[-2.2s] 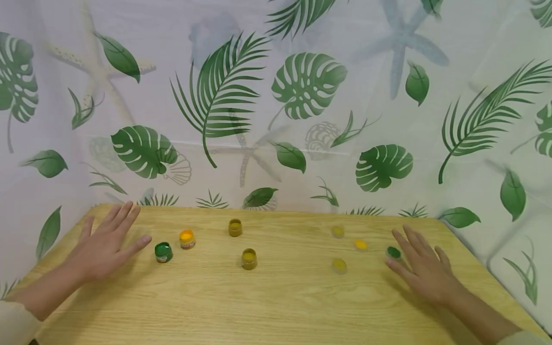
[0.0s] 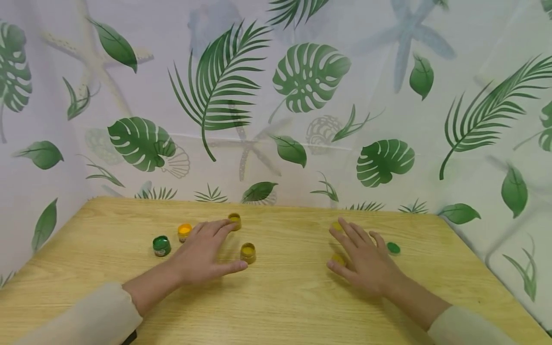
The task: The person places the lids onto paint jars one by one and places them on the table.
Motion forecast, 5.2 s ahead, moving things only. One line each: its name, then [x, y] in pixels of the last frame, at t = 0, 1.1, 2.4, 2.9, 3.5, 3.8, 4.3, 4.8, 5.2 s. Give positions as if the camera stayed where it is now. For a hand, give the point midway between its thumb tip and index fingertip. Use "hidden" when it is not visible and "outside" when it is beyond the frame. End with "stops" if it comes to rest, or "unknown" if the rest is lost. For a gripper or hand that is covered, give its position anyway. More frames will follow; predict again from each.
ochre paint jar: [248, 253] [247, 253] [266, 265] [279, 275] [279, 282] [280, 283] stops
ochre jar lid: [338, 260] [339, 259] [324, 264] [308, 267] [296, 269] [289, 276] stops
left hand: [253, 237] [259, 249] [274, 262] [287, 272] [285, 277] [287, 279] stops
right hand: [333, 239] [342, 253] [330, 260] [316, 263] [304, 264] [300, 267] [297, 269] stops

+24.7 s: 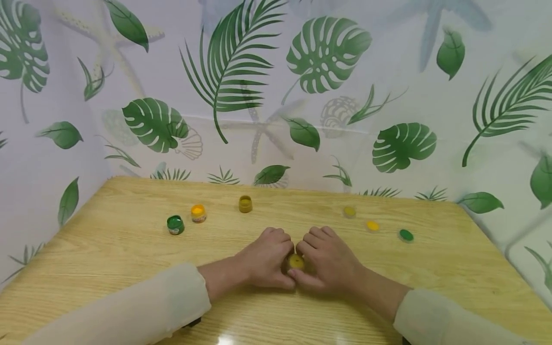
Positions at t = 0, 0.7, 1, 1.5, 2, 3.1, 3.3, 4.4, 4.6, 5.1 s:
ochre paint jar: [296, 264] [297, 263] [297, 263] [299, 264] [298, 263] [425, 222] [429, 225] hidden hidden hidden
ochre jar lid: [297, 262] [298, 261] [298, 262] [299, 262] [299, 261] [424, 219] [429, 223] hidden hidden hidden
left hand: [298, 263] [301, 261] [300, 263] [303, 262] [302, 263] [200, 210] [197, 214] [198, 220] [196, 224] [192, 227]
right hand: [303, 256] [305, 256] [306, 259] [307, 258] [305, 256] [420, 220] [426, 223] [395, 228] [398, 230] [400, 230]

